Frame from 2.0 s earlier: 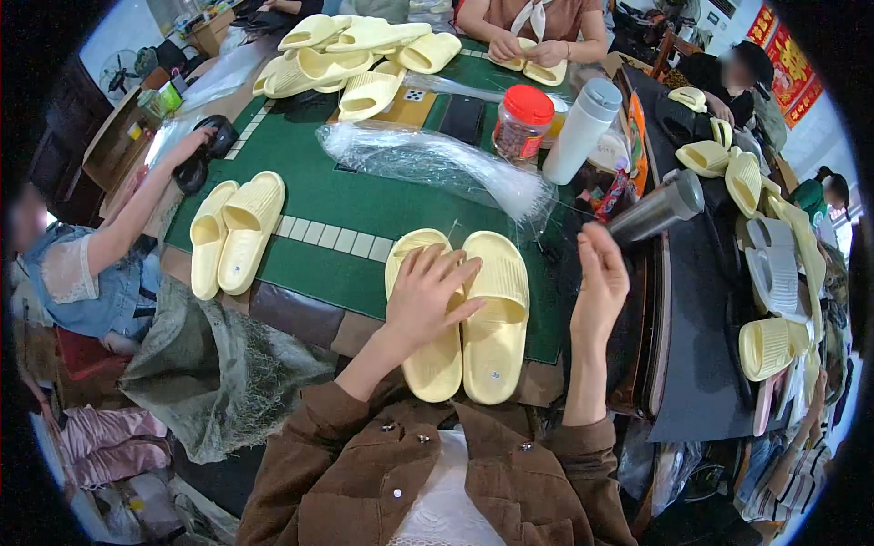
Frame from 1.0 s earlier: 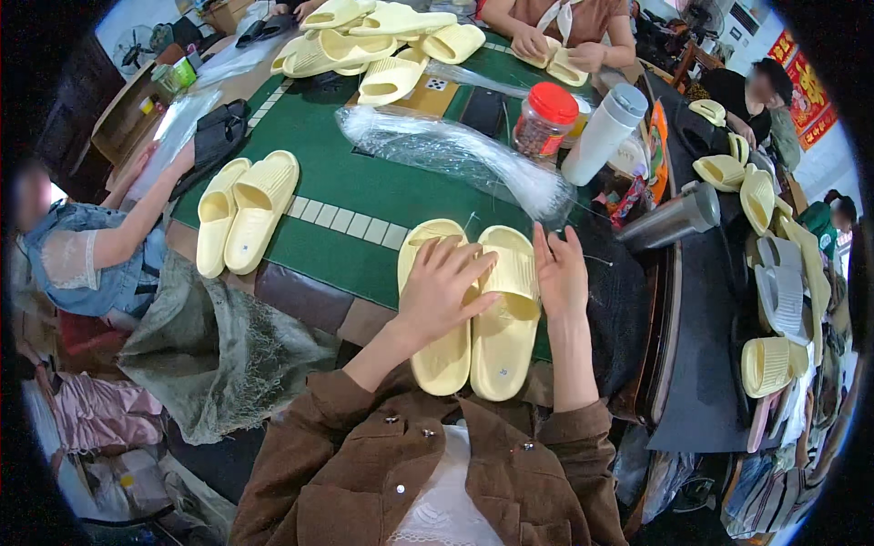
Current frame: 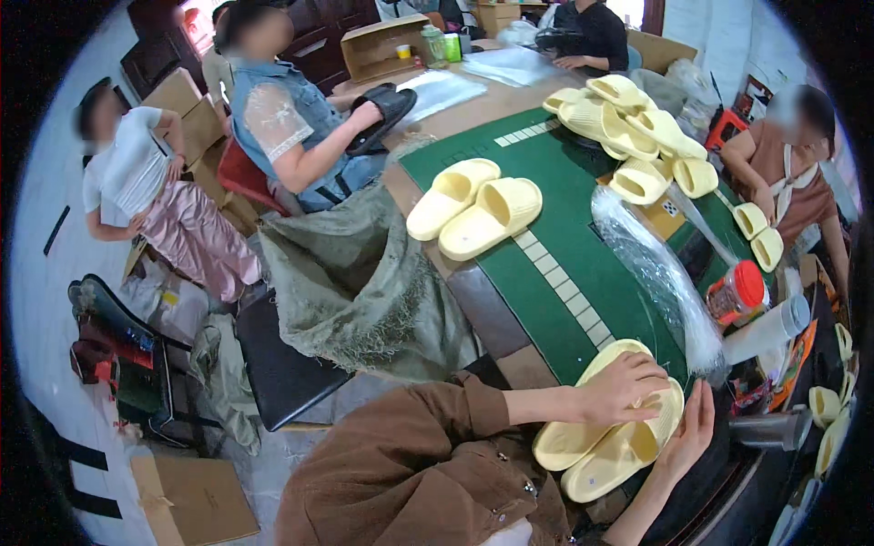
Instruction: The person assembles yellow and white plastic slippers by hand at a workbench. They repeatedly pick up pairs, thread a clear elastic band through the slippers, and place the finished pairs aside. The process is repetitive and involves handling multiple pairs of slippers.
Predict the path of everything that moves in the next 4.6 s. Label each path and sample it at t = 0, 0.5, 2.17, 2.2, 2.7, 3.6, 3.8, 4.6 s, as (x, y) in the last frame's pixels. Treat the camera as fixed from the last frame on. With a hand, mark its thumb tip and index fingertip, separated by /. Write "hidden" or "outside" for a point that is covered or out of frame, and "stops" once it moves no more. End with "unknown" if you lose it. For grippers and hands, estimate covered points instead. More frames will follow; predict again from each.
clear elastic band: hidden hidden (565, 493) (565, 493) (609, 428) hidden hidden (660, 353)
left hand: (650, 418)/(668, 381) (656, 456)/(663, 447) (575, 447)/(609, 402) (573, 448)/(608, 401) (605, 447)/(610, 399) (617, 430)/(610, 412) (621, 426)/(604, 411) (623, 432)/(602, 412)
right hand: (696, 398)/(704, 383) (703, 455)/(710, 432) (590, 489)/(586, 482) (590, 489)/(586, 483) (628, 426)/(623, 427) (623, 445)/(636, 427) (679, 419)/(681, 413) (669, 357)/(668, 353)

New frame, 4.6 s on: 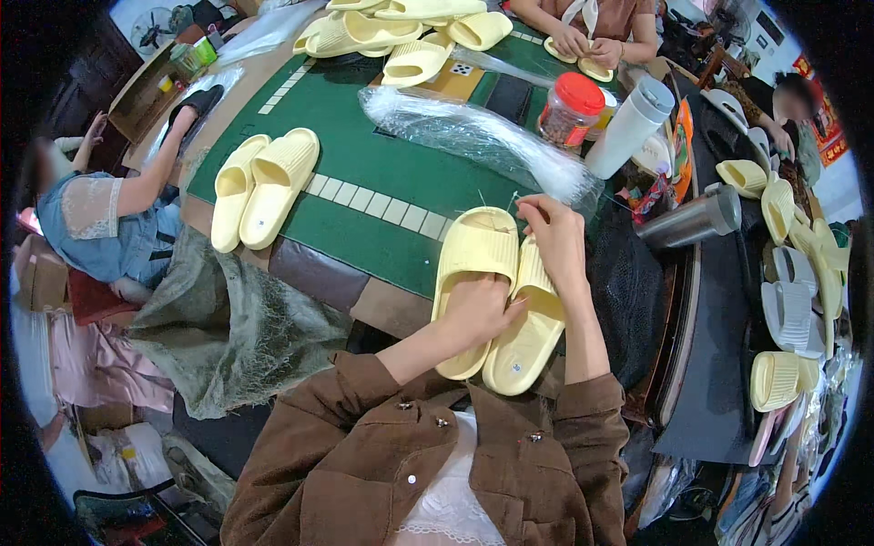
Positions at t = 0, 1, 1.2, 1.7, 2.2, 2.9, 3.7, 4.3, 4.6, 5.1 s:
yellow slipper: (474, 287) (474, 284) (472, 289) (473, 278) (465, 261) (265, 172) (259, 177) stops
yellow slipper: (529, 314) (527, 316) (526, 320) (538, 314) (526, 308) (303, 173) stops
white slipper: (789, 317) (789, 317) (789, 317) (789, 317) (789, 317) (782, 312) (665, 405) (641, 380) (639, 377) (446, 276)
white slipper: (789, 266) (789, 266) (789, 266) (789, 266) (789, 266) (789, 266) (708, 318) (694, 310) (686, 316) (520, 265)
clear elastic band: (513, 207) (528, 207) (526, 201) (602, 230) hidden hidden hidden hidden hidden hidden
left hand: (526, 301)/(495, 293) (512, 328)/(510, 293) (515, 306)/(519, 274) (531, 350)/(565, 311) (490, 315)/(513, 295) (272, 177)/(286, 153) (427, 244)/(437, 229) (586, 382)/(607, 327) (580, 375)/(603, 318) (426, 177)/(432, 159)
right hand: (525, 207)/(523, 203) (552, 210)/(546, 209) (548, 206)/(539, 205) (686, 259)/(664, 246) (796, 407)/(798, 391) (796, 309)/(802, 317) (692, 417)/(701, 409) (710, 353)/(728, 337) (691, 363)/(709, 357) (498, 323)/(511, 275)

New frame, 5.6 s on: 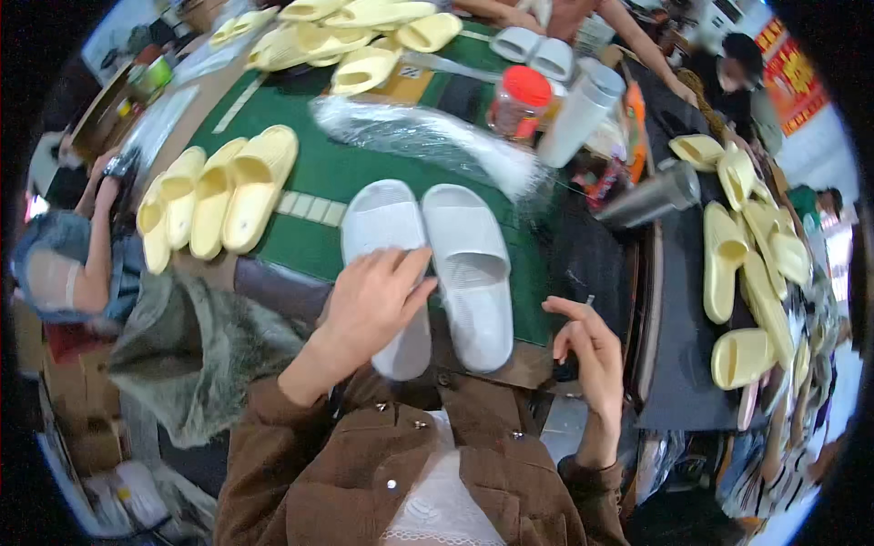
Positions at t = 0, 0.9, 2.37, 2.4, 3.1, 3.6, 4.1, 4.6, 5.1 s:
white slipper: (386, 277) (229, 181) (171, 223) stops
white slipper: (470, 276) (286, 210) (210, 207) stops
yellow slipper: (744, 358) (743, 352) (514, 265) (518, 253) (440, 293) (398, 289) (403, 281) (420, 284) (416, 284)
yellow slipper: (769, 307) (769, 307) (446, 326) (446, 317) (447, 218) (466, 253) (467, 275) (485, 291) (482, 291)
left hand: (422, 289)/(427, 243) (244, 201)/(242, 185) (455, 277)/(468, 248) (460, 268)/(470, 242) (407, 191)/(414, 181) (373, 223)/(368, 187) (406, 256)/(419, 214) (442, 271)/(465, 231) (448, 276)/(465, 254)
right hand: (573, 322)/(553, 301) (767, 345)/(770, 343) (588, 268)/(568, 251) (595, 256)/(573, 239) (508, 265)/(489, 261) (461, 296)/(460, 264) (498, 260)/(503, 234) (533, 289)/(536, 256) (552, 234)/(547, 211)

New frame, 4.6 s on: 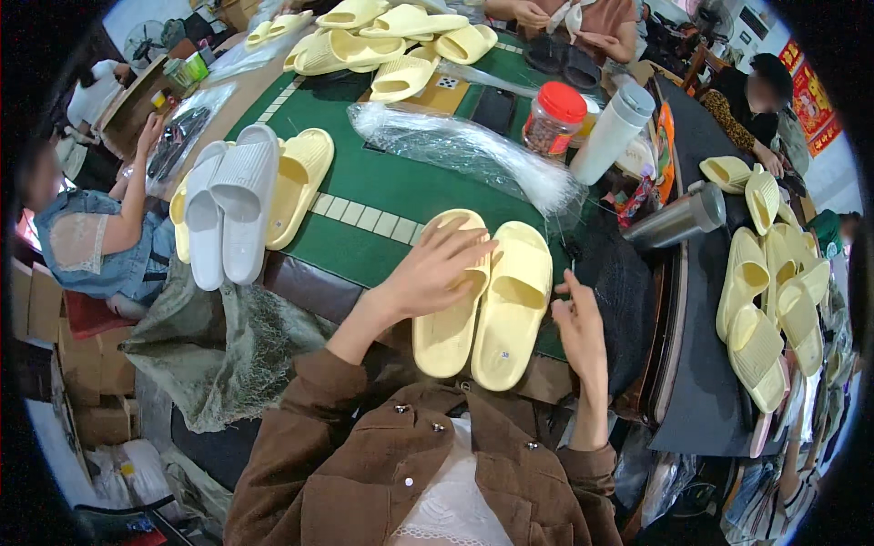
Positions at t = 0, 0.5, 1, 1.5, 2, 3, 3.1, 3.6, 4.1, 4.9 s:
clear elastic band: hidden hidden (532, 219) (533, 214) (505, 232) (426, 380) (418, 399) (486, 311) hidden hidden
left hand: (471, 282)/(496, 244) (476, 287)/(495, 266) (479, 283)/(494, 267) (482, 290)/(495, 268) (481, 279)/(489, 244) (402, 290)/(407, 284) (425, 326)/(431, 318) (485, 317)/(463, 269) (488, 297)/(463, 286) (492, 295)/(463, 293)
right hand: (559, 305)/(564, 273) (580, 252)/(576, 229) (534, 230)/(534, 225) (543, 223)/(542, 218) (526, 240)/(523, 229) (485, 376)/(479, 367) (478, 383)/(472, 371) (507, 316)/(504, 301) (500, 316)/(501, 289) (770, 371)/(781, 371)

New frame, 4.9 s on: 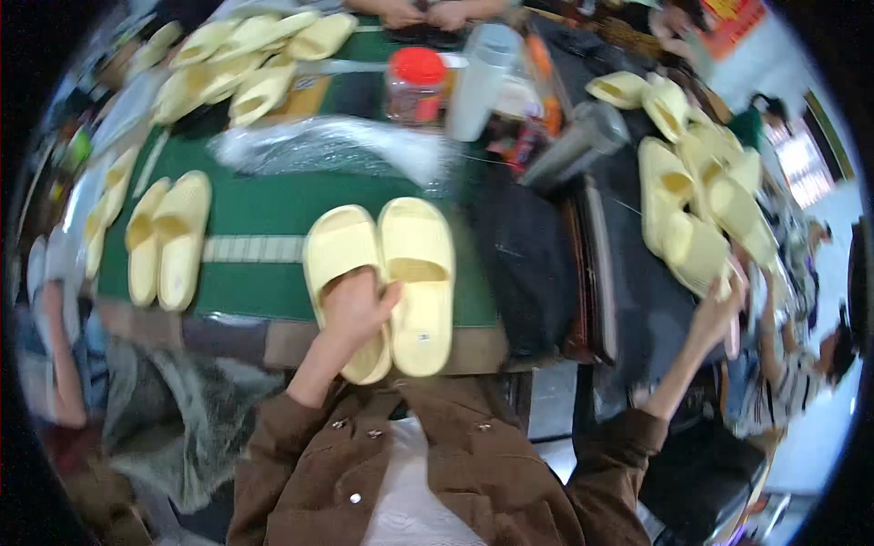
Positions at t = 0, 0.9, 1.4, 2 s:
yellow slipper: (347, 291) (131, 249) stops
yellow slipper: (418, 284) (173, 235) (170, 255) (171, 254)
yellow slipper: (699, 255) (732, 268) (522, 202) (323, 326)
yellow slipper: (742, 221) (659, 269) (441, 242) (428, 275)
left hand: (399, 284)/(372, 290) (151, 237)/(135, 235) (207, 252)/(193, 238) (285, 276)/(272, 245)
right hand: (722, 276)/(734, 273) (760, 331)/(758, 310) (612, 269)/(574, 233) (364, 341)/(345, 313)

